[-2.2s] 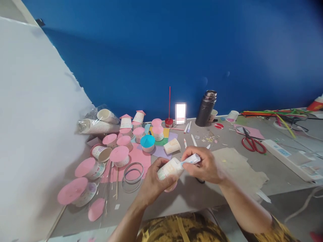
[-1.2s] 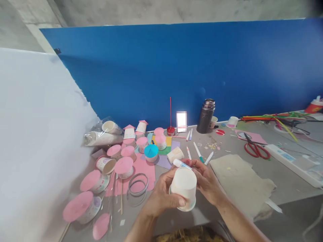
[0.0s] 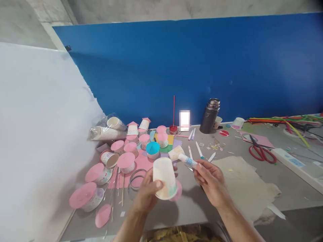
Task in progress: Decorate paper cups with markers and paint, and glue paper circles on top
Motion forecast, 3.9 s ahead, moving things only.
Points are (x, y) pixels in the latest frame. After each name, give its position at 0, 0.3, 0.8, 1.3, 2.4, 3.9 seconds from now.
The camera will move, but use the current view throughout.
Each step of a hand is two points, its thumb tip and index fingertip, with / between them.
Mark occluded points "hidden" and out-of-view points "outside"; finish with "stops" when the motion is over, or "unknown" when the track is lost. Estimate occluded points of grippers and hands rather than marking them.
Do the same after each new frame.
decorated white paper cup: (165, 178) (164, 179) (168, 184) (175, 185) (174, 182) (145, 198)
white glue stick: (189, 161) (191, 165) (188, 169) (182, 171) (190, 173) (166, 166)
left hand: (162, 183)/(173, 165) (158, 181)/(168, 167) (177, 196)/(175, 178) (181, 196)/(178, 176) (181, 192)/(176, 174) (145, 202)/(151, 185)
right hand: (196, 163)/(191, 165) (197, 167)/(194, 162) (195, 168)/(192, 168) (184, 169)/(180, 171) (193, 170)/(192, 173) (180, 184)/(179, 174)

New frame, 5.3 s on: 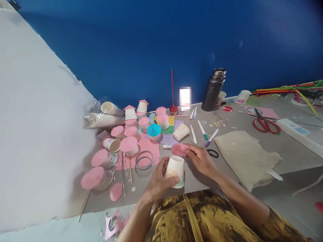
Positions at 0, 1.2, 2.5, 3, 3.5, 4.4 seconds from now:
decorated white paper cup: (175, 171) (171, 174) (174, 151) (183, 147) (185, 142) (172, 144)
pink paper circle cone: (180, 149) (174, 159) (161, 149) (171, 141) (175, 135) (160, 140)
left hand: (180, 178)/(175, 161) (176, 180)/(166, 147) (157, 147)/(158, 139) (136, 144)/(149, 134) (158, 154)/(159, 155) (177, 153)/(171, 139)
right hand: (186, 149)/(181, 150) (177, 159)/(167, 153) (181, 161)/(178, 166) (186, 156)/(185, 162) (188, 150)/(188, 158) (176, 156)/(171, 158)

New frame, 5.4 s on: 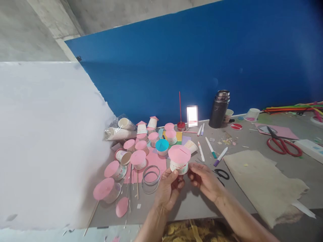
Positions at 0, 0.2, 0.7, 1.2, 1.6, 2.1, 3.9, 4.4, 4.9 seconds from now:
decorated white paper cup: (179, 167) (179, 169) (173, 169) (162, 157) (163, 150) (167, 142) hidden (135, 137) (135, 137)
pink paper circle cone: (179, 155) (181, 158) (169, 158) (155, 147) (150, 147) (158, 132) hidden (131, 131) (131, 131)
left hand: (178, 171)/(179, 170) (179, 173)/(179, 172) (168, 174)/(169, 175) (159, 161)/(156, 165) (161, 158)/(160, 161) (163, 146)/(161, 148) unknown
right hand: (189, 163)/(188, 168) (196, 151)/(191, 148) (185, 151)/(180, 146) (170, 160)/(171, 166) (161, 162)/(164, 166) (176, 144)/(177, 149) (172, 145)/(174, 150) (199, 132)/(198, 136) (195, 148)/(197, 149)

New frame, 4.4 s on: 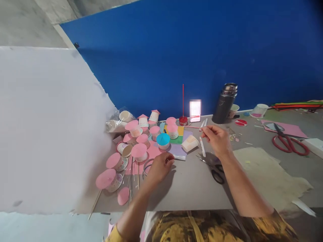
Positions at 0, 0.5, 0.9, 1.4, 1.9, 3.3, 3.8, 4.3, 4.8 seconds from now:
white paper cup with orange drawing: (190, 144) (190, 143) (185, 136) (185, 141) (186, 144) (200, 153) (186, 150) (184, 137) (183, 138)
white marker with teal cap: (212, 142) (212, 142) (212, 142) (212, 142) (212, 142) (212, 142) (212, 142) (212, 141) (211, 134)
left hand: (172, 161)/(174, 161) (183, 152)/(181, 142) (187, 150)/(180, 137) (187, 153)/(184, 141) (186, 153)/(176, 140) (192, 161)/(193, 162) (177, 153)/(175, 155) (178, 144)/(175, 142) (180, 144)/(178, 142)
right hand: (202, 127)/(200, 131) (196, 143)/(198, 144) (193, 143)/(193, 148) (188, 148)/(188, 150) (201, 146)/(197, 144) (207, 151)/(203, 145) (214, 137)/(213, 140) (208, 143)/(213, 141) (212, 137)/(206, 132)

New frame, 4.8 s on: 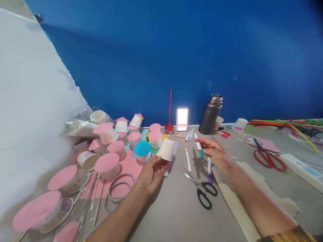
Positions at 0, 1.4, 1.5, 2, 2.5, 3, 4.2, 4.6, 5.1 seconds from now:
white paper cup with orange drawing: (167, 149) (177, 157) (172, 153) (174, 151) (176, 153) (174, 154) (174, 156) (181, 163) (180, 158)
white marker with teal cap: (199, 146) (187, 157) (191, 157) (194, 165) (197, 159) (197, 160) (200, 159) (200, 148) (206, 147)
left hand: (163, 156)/(160, 154) (183, 177)/(183, 161) (183, 178)/(180, 160) (186, 182)/(183, 156) (187, 182)/(182, 156) (179, 177)/(180, 157) (163, 158)/(169, 153) (165, 160)/(179, 158) (163, 156)/(179, 154)
right hand: (199, 150)/(194, 143) (196, 154)/(187, 154) (200, 153)/(191, 153) (190, 165)/(185, 163) (190, 160)/(189, 162) (191, 160)/(190, 163) (194, 158)/(192, 161) (191, 154)/(189, 142) (195, 148)/(194, 141)

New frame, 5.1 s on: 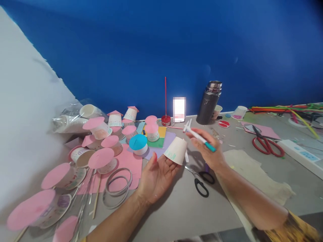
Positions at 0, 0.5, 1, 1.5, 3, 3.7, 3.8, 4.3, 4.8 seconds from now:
white paper cup with orange drawing: (176, 151) (171, 147) (171, 148) (169, 149) (170, 147) (169, 148) (168, 148) stops
white marker with teal cap: (201, 138) (199, 156) (198, 157) (203, 150) (199, 155) stops
left hand: (158, 149)/(175, 146) (155, 146)/(171, 143) (151, 146)/(170, 145) (148, 148)/(164, 147) (152, 147)/(167, 144) (150, 148)/(164, 147) (150, 149)/(163, 147) (148, 149)/(161, 144) (149, 147)/(161, 144)
right hand: (191, 140)/(190, 133) (184, 155)/(183, 156) (185, 153)/(186, 158) (189, 149)/(189, 154) (186, 155)/(182, 155) (186, 152)/(185, 157) stops

